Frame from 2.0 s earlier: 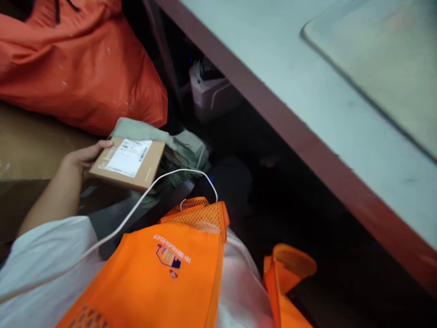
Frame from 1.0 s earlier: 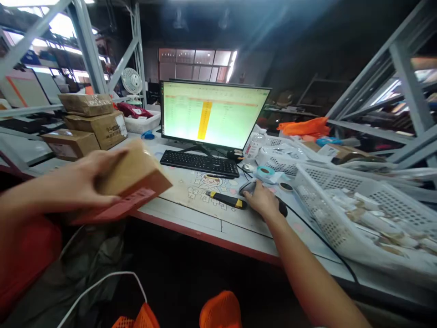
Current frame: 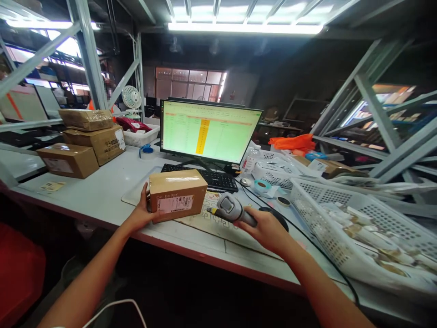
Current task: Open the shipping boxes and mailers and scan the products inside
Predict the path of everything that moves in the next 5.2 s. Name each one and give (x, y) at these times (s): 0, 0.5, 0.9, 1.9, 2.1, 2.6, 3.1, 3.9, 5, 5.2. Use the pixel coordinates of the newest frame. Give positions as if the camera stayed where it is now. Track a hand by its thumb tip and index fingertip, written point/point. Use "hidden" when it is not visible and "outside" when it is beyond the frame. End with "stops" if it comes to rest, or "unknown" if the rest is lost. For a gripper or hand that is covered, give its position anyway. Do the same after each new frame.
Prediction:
gray barcode scanner: (234, 210) (258, 217) (241, 206) (227, 232) (219, 242) (242, 200) (251, 207) (251, 206) (257, 215) (257, 215)
right hand: (237, 221)/(237, 215) (249, 198)/(256, 198) (225, 184)/(226, 181) (233, 238)/(228, 223) (226, 253)/(220, 236) (241, 206)/(243, 206) (246, 210)/(255, 208) (252, 205)/(261, 199) (265, 210)/(262, 208) (265, 210)/(262, 208)

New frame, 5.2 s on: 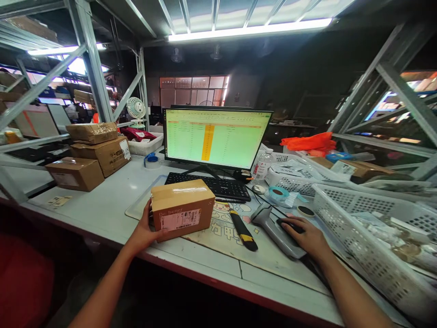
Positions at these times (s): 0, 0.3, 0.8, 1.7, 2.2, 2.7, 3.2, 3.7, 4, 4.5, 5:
brown cardboard shipping box: (182, 209) (181, 209) (181, 209) (174, 206) (172, 207) (176, 211) (181, 210) stops
gray barcode scanner: (274, 230) (274, 230) (274, 230) (266, 224) (257, 232) (257, 242) (255, 239) (253, 242) (249, 231) stops
black computer mouse: (294, 226) (295, 226) (294, 226) (292, 235) stops
left hand: (167, 228)/(151, 198) (167, 228)/(151, 198) (167, 228)/(151, 198) (165, 228)/(151, 200) (158, 242)/(143, 216) (271, 260)/(267, 240) (273, 262)/(269, 247) (272, 267)/(269, 250) (230, 284)/(234, 265) outside outside/(119, 317)
right hand: (283, 224)/(280, 221) (283, 224)/(280, 221) (283, 224)/(280, 220) (261, 231)/(270, 219) (266, 249)/(265, 235) (292, 273)/(290, 267) (293, 268)/(286, 266) (290, 272)/(286, 271) (306, 281)/(302, 269) outside outside

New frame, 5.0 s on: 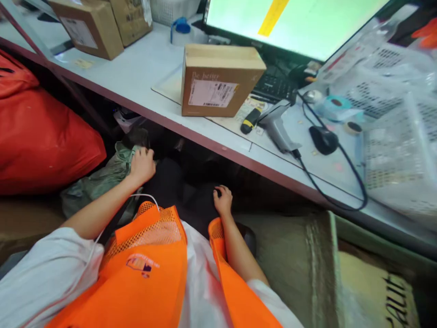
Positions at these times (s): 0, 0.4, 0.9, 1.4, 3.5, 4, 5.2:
gray barcode scanner: (278, 127) (278, 127) (278, 127) (278, 127) hidden (259, 125) (283, 138)
left hand: (157, 169)/(155, 160) (157, 184)/(157, 174) (155, 185)/(155, 178) (177, 203)/(175, 184) (198, 107)/(181, 70) (198, 107)/(181, 70) (198, 108)/(186, 75)

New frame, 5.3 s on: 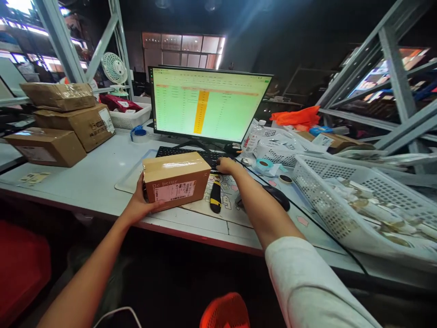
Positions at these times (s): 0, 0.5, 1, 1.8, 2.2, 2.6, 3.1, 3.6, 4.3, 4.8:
brown cardboard shipping box: (176, 179) (179, 175) (179, 182) (148, 168) (147, 180) (148, 182) (147, 175) (161, 193) (160, 194) (145, 197)
yellow and black utility knife: (216, 196) (215, 199) (236, 189) (233, 201) (194, 205) (186, 207) (215, 208) (211, 271) (236, 197) (234, 240)
left hand: (163, 201)/(145, 172) (163, 204)/(143, 170) (160, 213)/(160, 187) (155, 198)/(156, 160) (151, 217)/(157, 183) (153, 218)/(157, 184) (151, 218)/(126, 182) (154, 251)/(123, 207) (136, 251)/(103, 205) (137, 255)/(103, 205)
right hand: (218, 169)/(217, 164) (208, 195)/(208, 188) (214, 169)/(215, 179) (214, 187)/(213, 176) (183, 189)/(177, 170) (182, 199)/(179, 180) (208, 198)/(193, 182) (201, 225)/(172, 220) (239, 193)/(224, 185) (156, 234)/(133, 223)

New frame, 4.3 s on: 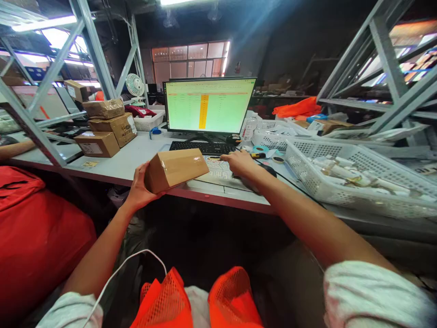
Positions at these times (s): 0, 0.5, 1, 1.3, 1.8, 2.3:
brown cardboard shipping box: (176, 169) (167, 170) (172, 165) (173, 164) (177, 165) (182, 167)
yellow and black utility knife: (225, 159) (209, 151) (240, 162) (209, 170) stops
left hand: (165, 192)/(149, 160) (166, 191)/(149, 160) (159, 181)/(146, 156) (159, 170)/(154, 157) (173, 160)/(170, 159) (177, 159)/(174, 160)
right hand: (230, 161)/(222, 159) (178, 166)/(166, 163) (219, 162)/(213, 162) (213, 175)/(209, 170) (181, 151)/(183, 146) (185, 142)/(194, 147)

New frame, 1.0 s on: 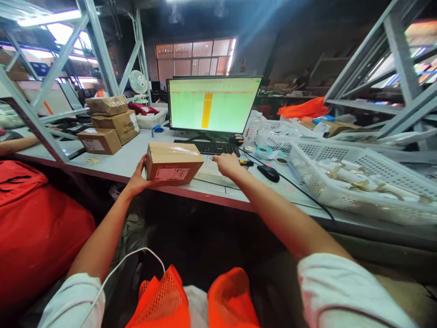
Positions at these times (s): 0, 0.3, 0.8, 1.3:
brown cardboard shipping box: (173, 164) (174, 163) (178, 165) (183, 166)
yellow and black utility knife: (242, 163) (211, 170) stops
left hand: (160, 180)/(147, 155) (160, 168)/(155, 155) (174, 159)/(171, 158) (178, 158)/(175, 159)
right hand: (220, 163)/(214, 162) (214, 175)/(210, 170) (183, 150)/(185, 145) (187, 142)/(196, 147)

